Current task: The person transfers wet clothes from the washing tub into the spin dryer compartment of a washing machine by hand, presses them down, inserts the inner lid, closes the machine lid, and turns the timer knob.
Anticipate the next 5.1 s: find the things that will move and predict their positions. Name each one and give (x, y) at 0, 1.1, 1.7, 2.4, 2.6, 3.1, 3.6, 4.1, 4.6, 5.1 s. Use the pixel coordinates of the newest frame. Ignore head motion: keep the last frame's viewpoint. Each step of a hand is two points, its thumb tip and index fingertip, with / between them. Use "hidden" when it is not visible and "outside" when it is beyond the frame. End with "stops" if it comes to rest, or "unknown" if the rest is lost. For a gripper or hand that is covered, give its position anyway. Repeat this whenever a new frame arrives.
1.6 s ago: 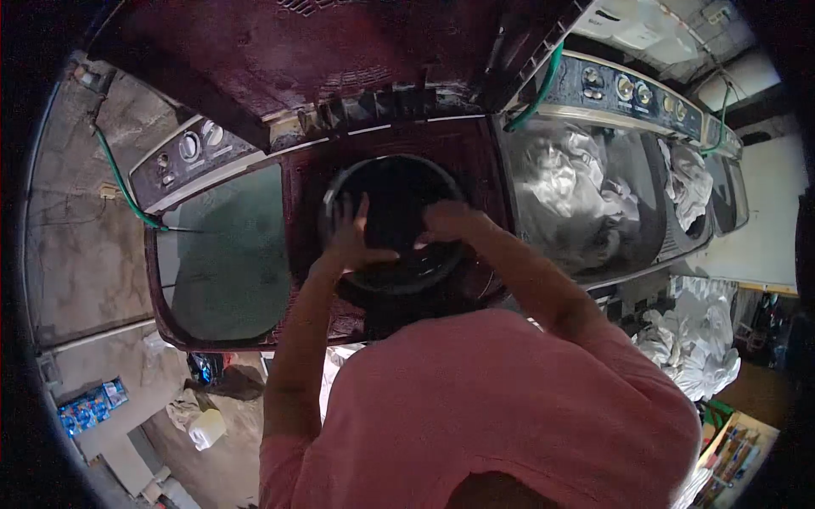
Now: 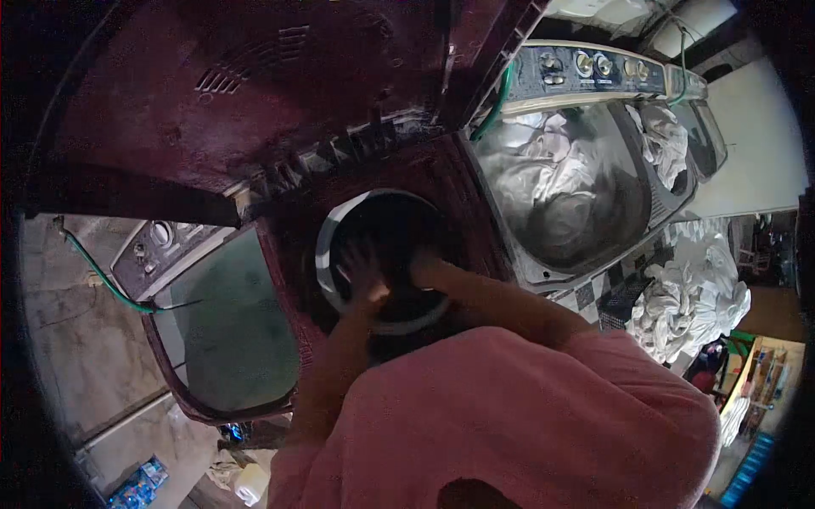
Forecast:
maroon hinged spin dryer lid: (255, 89) hidden (366, 285) (374, 273) stops
silver spin timer knob: hidden hidden (261, 203) (264, 171) (268, 160) (270, 156) (276, 149) stops

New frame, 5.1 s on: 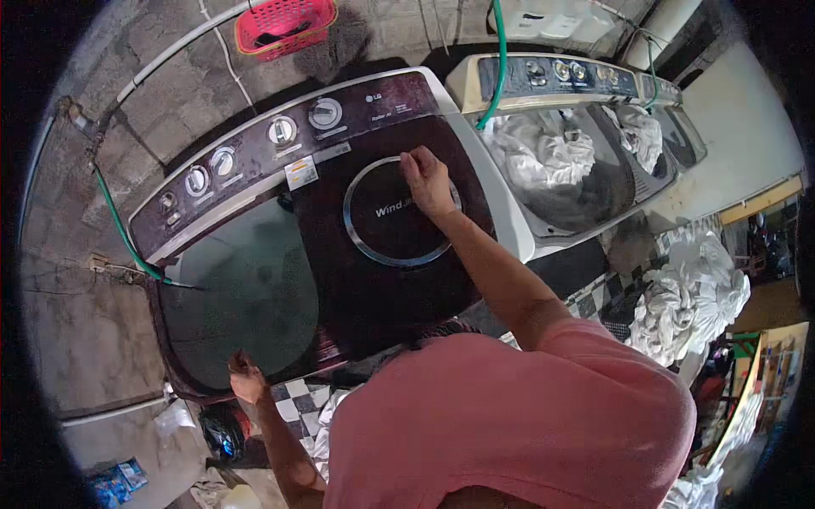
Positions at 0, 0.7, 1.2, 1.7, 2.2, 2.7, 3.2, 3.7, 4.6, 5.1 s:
maroon hinged spin dryer lid: (397, 229) (397, 229) (397, 229) (397, 229) (397, 229) (397, 229) (397, 229) (397, 229) (405, 227) (383, 138)
left hand: (244, 355)/(238, 354) (245, 356)/(241, 356) (245, 357)/(241, 356) (246, 357)/(240, 355) (247, 360)/(239, 355) (246, 358)/(239, 356) (244, 356)/(240, 355) (258, 365)/(262, 363) (343, 369)/(358, 375) (182, 249)/(185, 260)
right hand: (406, 160)/(408, 168) (404, 159)/(406, 167) (404, 160)/(406, 168) (405, 158)/(406, 166) (405, 160)/(405, 167) (405, 161)/(406, 167) (404, 160)/(406, 166) (327, 117)/(334, 130) (491, 133)/(495, 142) (489, 239)/(481, 229)

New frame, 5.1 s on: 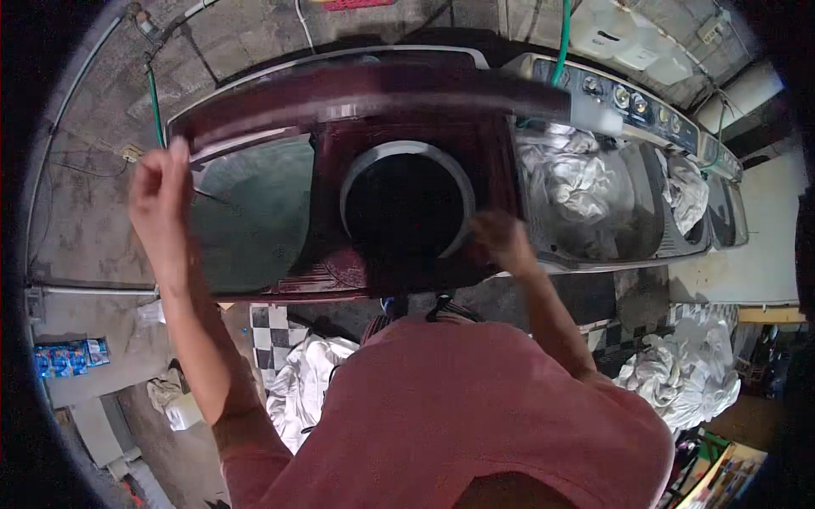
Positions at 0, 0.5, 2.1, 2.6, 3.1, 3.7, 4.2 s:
black round inner spin cover: (405, 206) (412, 194) hidden (158, 117) (190, 19) outside hidden
maroon hinged spin dryer lid: (388, 99) (396, 30) (395, 18) stops
left hand: (177, 149)/(178, 158) outside unknown
right hand: (481, 231)/(477, 219) (418, 212)/(433, 185) unknown

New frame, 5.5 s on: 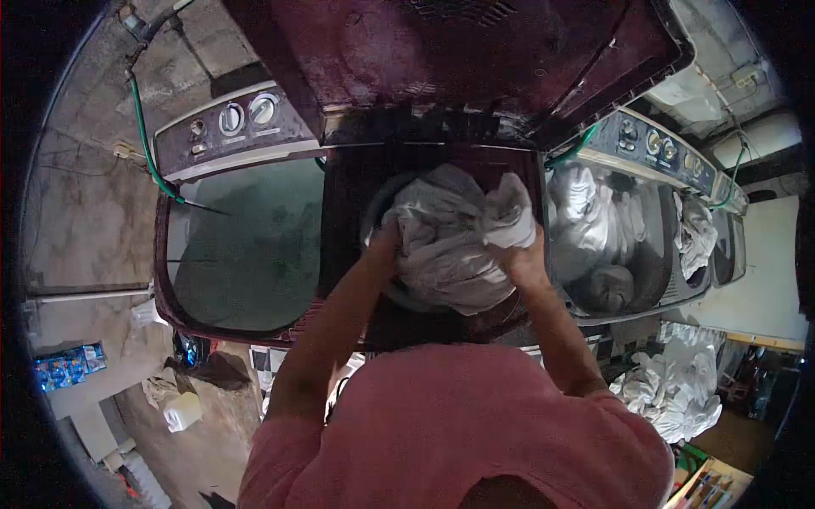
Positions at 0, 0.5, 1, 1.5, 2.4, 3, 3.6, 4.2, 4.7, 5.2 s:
bundle of wet white laundry: (456, 239) (460, 230) (460, 247) (460, 247) (470, 261) (446, 246) (452, 245) (449, 252) (423, 222) (425, 241)
left hand: (398, 214)/(418, 217) (309, 229)/(351, 201) (421, 228)/(424, 228) (418, 220)/(425, 213) (412, 200)/(425, 204) (350, 206)/(368, 188) (436, 255)/(425, 231) (434, 192)/(427, 187) (330, 153)/(333, 145) (404, 295)/(390, 281)
right hand: (483, 249)/(494, 205) (519, 225)/(536, 180) (478, 280)/(492, 263) (505, 260)/(533, 255) (514, 317)/(523, 275) (522, 293)/(543, 254) (553, 262)/(559, 225) (486, 282)/(496, 259) (483, 259)/(487, 240) (443, 261)/(443, 255)

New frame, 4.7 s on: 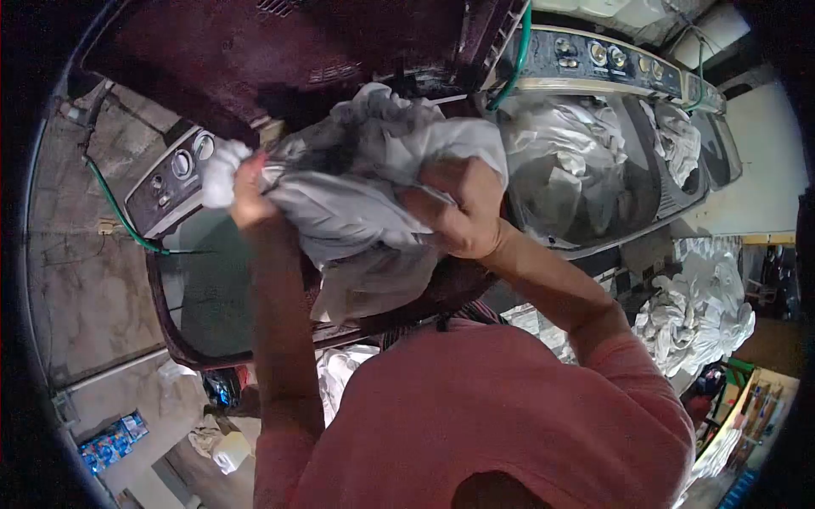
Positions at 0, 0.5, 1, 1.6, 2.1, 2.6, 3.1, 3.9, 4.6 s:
bundle of wet white laundry: (369, 197) (390, 218) (391, 229) (385, 218) stops
left hand: (256, 162)/(260, 155) (376, 274)/(360, 265) (349, 209)/(344, 189) (329, 235)/(315, 209) (361, 242)/(358, 226) (407, 229)/(402, 217) (430, 238)/(423, 215) (378, 258)/(370, 239) (276, 248)/(258, 254)
right hand: (412, 211)/(405, 190) (407, 230)/(406, 224) (365, 192)/(369, 172) (421, 210)/(422, 191) (399, 215)/(389, 202) (397, 218)/(391, 207) (372, 199)/(369, 177) (394, 225)/(395, 207) (426, 250)/(423, 246)

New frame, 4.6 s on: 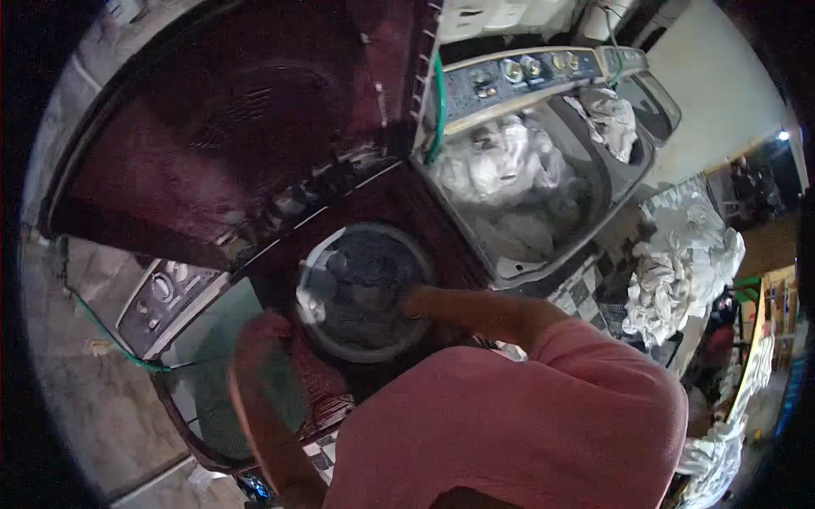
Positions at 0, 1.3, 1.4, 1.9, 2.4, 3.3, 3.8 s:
black round inner spin cover: hidden hidden (68, 356) (313, 353) (390, 328) (362, 298) (368, 307)
right hand: (408, 312)/(405, 308) (377, 331)/(352, 318) (353, 347)/(328, 325) (377, 349)/(370, 293) (411, 272)/(405, 264) (386, 265)/(383, 259) (382, 300)/(379, 287)

